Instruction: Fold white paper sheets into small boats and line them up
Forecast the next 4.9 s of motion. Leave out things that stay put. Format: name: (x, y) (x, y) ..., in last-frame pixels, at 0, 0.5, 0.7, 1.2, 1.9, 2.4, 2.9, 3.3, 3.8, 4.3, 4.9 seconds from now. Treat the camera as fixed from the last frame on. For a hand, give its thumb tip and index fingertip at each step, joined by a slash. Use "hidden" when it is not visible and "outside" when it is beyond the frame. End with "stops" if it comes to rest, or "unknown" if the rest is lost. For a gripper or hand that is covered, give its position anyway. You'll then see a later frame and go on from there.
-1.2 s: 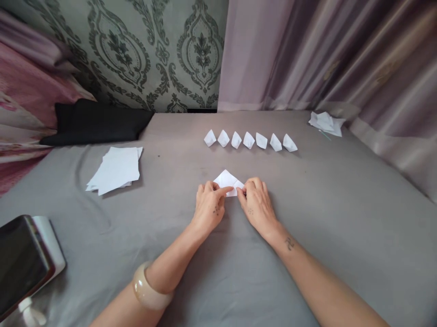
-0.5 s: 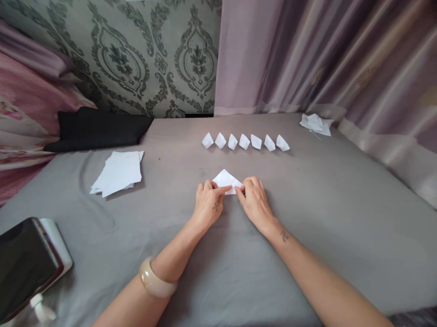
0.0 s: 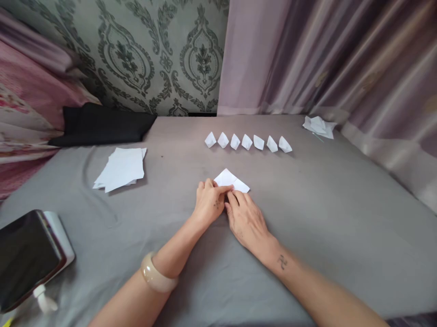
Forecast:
partly folded white paper: (229, 182) (229, 183) (228, 182) (227, 189) (231, 191) stops
left hand: (225, 190)/(232, 187) (219, 189)/(214, 177) (217, 183)/(215, 183) (228, 205)/(229, 198) (230, 205)/(231, 205) (227, 197)/(226, 200) (227, 195)/(227, 199) (228, 196)/(226, 199) (224, 192)/(222, 196) (225, 192)/(223, 193) (224, 191)/(231, 191)
right hand: (228, 204)/(226, 194) (228, 204)/(231, 195) (230, 203)/(230, 194) (236, 189)/(231, 187) (245, 205)/(231, 206) (250, 205)/(234, 206) (255, 205)/(232, 202) (251, 205)/(231, 205) (249, 206)/(233, 208) (248, 204)/(232, 206) (258, 205)/(234, 201)

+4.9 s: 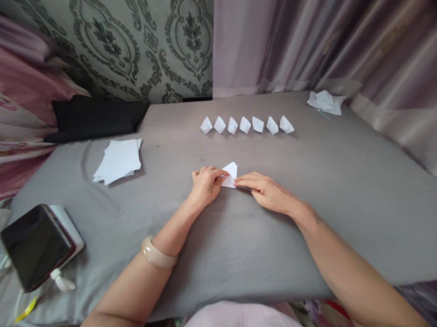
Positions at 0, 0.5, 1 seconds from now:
right hand: (257, 189)/(232, 186) (251, 192)/(229, 188) (233, 185)/(230, 190)

